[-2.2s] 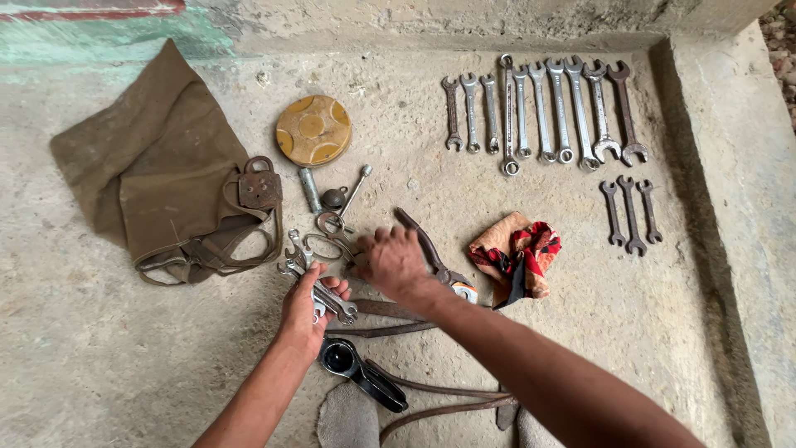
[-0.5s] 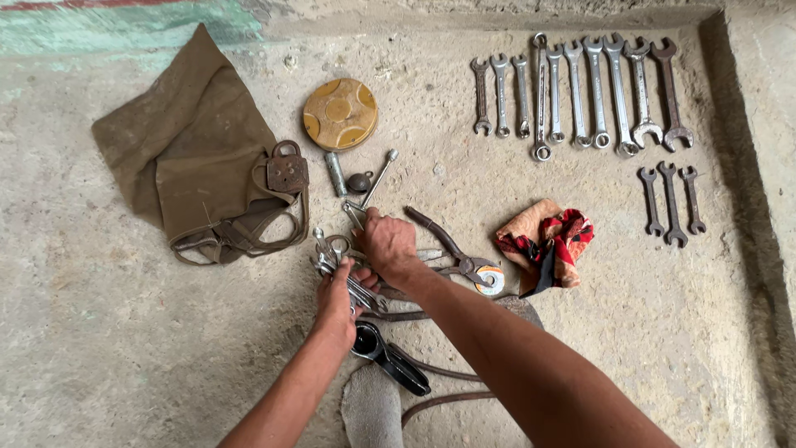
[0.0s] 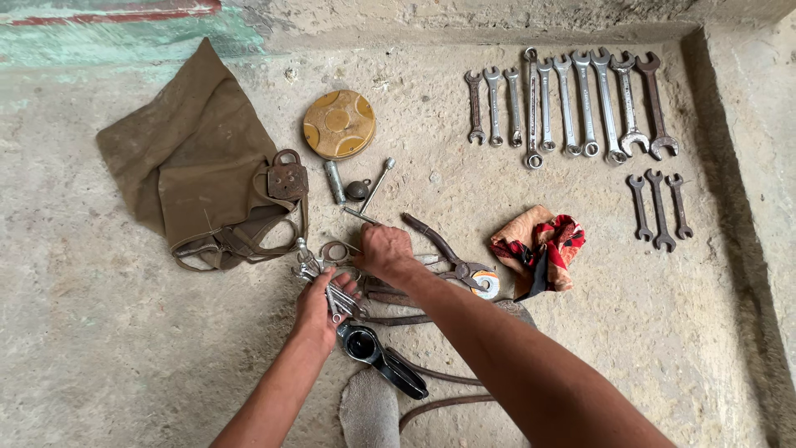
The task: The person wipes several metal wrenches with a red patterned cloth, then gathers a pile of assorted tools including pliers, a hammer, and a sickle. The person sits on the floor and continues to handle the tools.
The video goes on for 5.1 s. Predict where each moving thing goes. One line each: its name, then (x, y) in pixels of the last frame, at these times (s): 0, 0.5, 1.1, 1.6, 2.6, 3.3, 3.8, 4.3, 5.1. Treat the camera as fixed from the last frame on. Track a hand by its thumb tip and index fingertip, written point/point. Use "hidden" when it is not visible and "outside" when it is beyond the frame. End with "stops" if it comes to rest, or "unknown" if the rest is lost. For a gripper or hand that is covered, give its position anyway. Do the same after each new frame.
bunch of small silver wrenches: (330, 289) (351, 289) (316, 276) (321, 292) (345, 287) (338, 271) (346, 277) (347, 276) (353, 262)
large rusty pliers: (449, 259) (449, 259) (449, 259) (449, 259) (449, 259) (449, 259) (445, 256) (435, 249) (410, 248)
large metal scissors: (358, 260) (361, 262) (364, 265) (374, 252) (378, 274) (363, 318) stops
left hand: (329, 272)/(335, 271) (343, 252)/(355, 268) (317, 256)/(324, 261) (328, 275)/(331, 282) (351, 268)/(352, 277) (347, 260)/(351, 266) (356, 265)/(359, 269) (357, 265)/(362, 266) (359, 244)/(361, 251)
right hand: (354, 257)/(368, 249) (366, 273)/(353, 266) (378, 293)/(383, 249) (388, 264)/(385, 233) (390, 291)/(406, 277) (374, 277)/(393, 285) (427, 284)/(429, 264) (427, 238)/(427, 231) (409, 267)/(410, 226)

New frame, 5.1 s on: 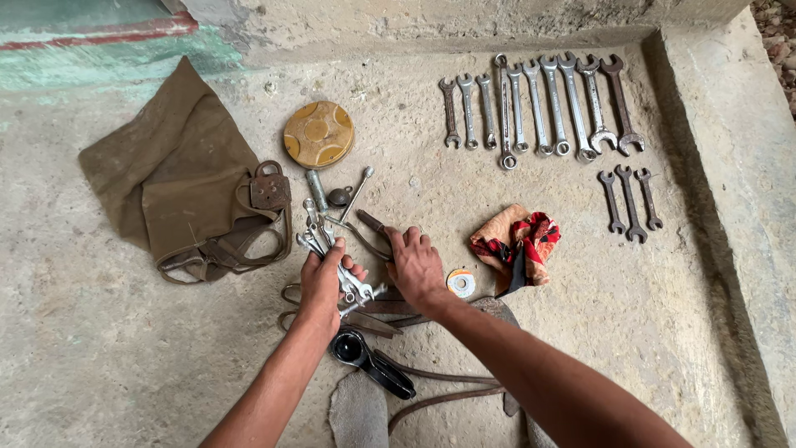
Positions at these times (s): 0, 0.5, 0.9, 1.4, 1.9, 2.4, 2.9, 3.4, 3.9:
bunch of small silver wrenches: (336, 261) (324, 257) (328, 267) (330, 273) (341, 279) (328, 271) (316, 270) stops
large rusty pliers: (392, 246) (390, 246) (388, 247) (388, 249) (386, 244) (388, 248) (382, 243) (393, 266) (369, 281)
left hand: (341, 243)/(344, 251) (330, 241)/(333, 246) (330, 249)/(338, 253) (334, 256)/(342, 260) (345, 266)/(353, 269) (325, 248)/(335, 260) (314, 247)/(320, 256) (316, 245)/(326, 250) (319, 247)/(328, 251)
right hand: (393, 266)/(392, 226) (383, 277)/(370, 267) (378, 289)/(381, 278) (381, 279)/(382, 260) (386, 271)/(388, 257) (359, 267)/(356, 256) (379, 262)/(389, 222) (344, 283)/(357, 272) (367, 237)/(366, 227)

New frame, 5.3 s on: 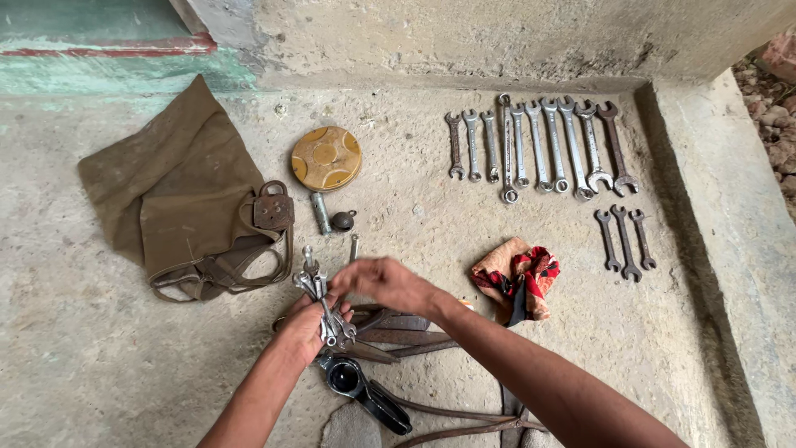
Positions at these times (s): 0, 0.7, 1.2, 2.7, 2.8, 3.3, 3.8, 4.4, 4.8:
bunch of small silver wrenches: (323, 306) (292, 288) (314, 298) (286, 279) (286, 281) (279, 289) (278, 293) (291, 273) (329, 264)
T-handle socket wrench: (320, 296) (296, 280) (309, 293) (290, 282) (289, 284) (279, 290) (277, 293) hidden hidden
small thin silver wrench: (353, 249) (343, 264) (353, 269) hidden hidden hidden hidden hidden hidden
left hand: (340, 289)/(343, 288) (303, 285)/(295, 269) (310, 272)/(310, 265) (263, 249)/(280, 252) (262, 252)/(279, 254) (254, 259)/(271, 263) (253, 263)/(270, 266) (283, 244)/(297, 250) (336, 246)/(333, 243)
right hand: (347, 282)/(338, 282) (377, 264)/(364, 249) (375, 279)/(374, 269) (316, 351)/(311, 330) (313, 352)/(310, 326) (315, 350)/(307, 332) (319, 318)/(320, 305) (303, 268)/(299, 261) (354, 259)/(328, 268)

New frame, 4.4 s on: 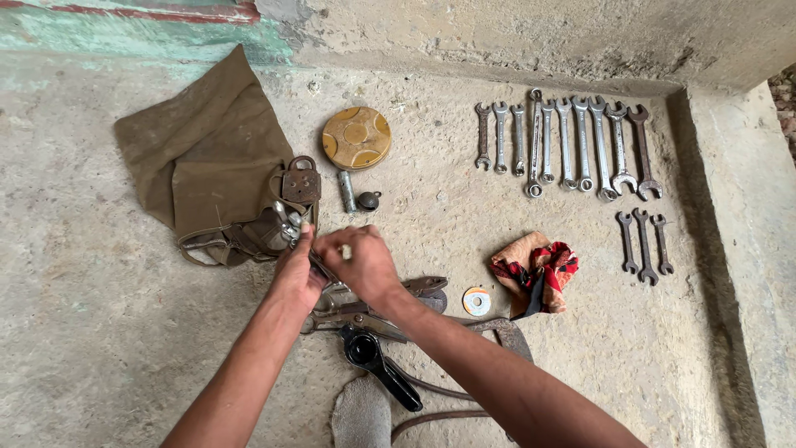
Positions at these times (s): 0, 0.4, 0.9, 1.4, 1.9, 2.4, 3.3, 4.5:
bunch of small silver wrenches: (311, 251) (350, 245) (363, 235) (363, 223) (365, 216) (340, 217) (324, 256) (322, 266)
large rusty pliers: (410, 289) (410, 289) (410, 289) (410, 289) (410, 289) (410, 289) (379, 264) (359, 249)
left hand: (305, 223)/(316, 230) (360, 228)/(357, 225) (404, 246)/(379, 208) (404, 222)/(360, 173) (401, 220)/(365, 172) (348, 188)/(351, 202) (332, 212)/(336, 225) (330, 227)/(333, 239)
right hand: (325, 247)/(320, 240) (373, 244)/(347, 250) (369, 222)/(360, 226) (376, 227)/(346, 235) (371, 214)/(353, 227) (393, 218)/(370, 240) (373, 287)/(381, 260) (370, 232)/(359, 198)

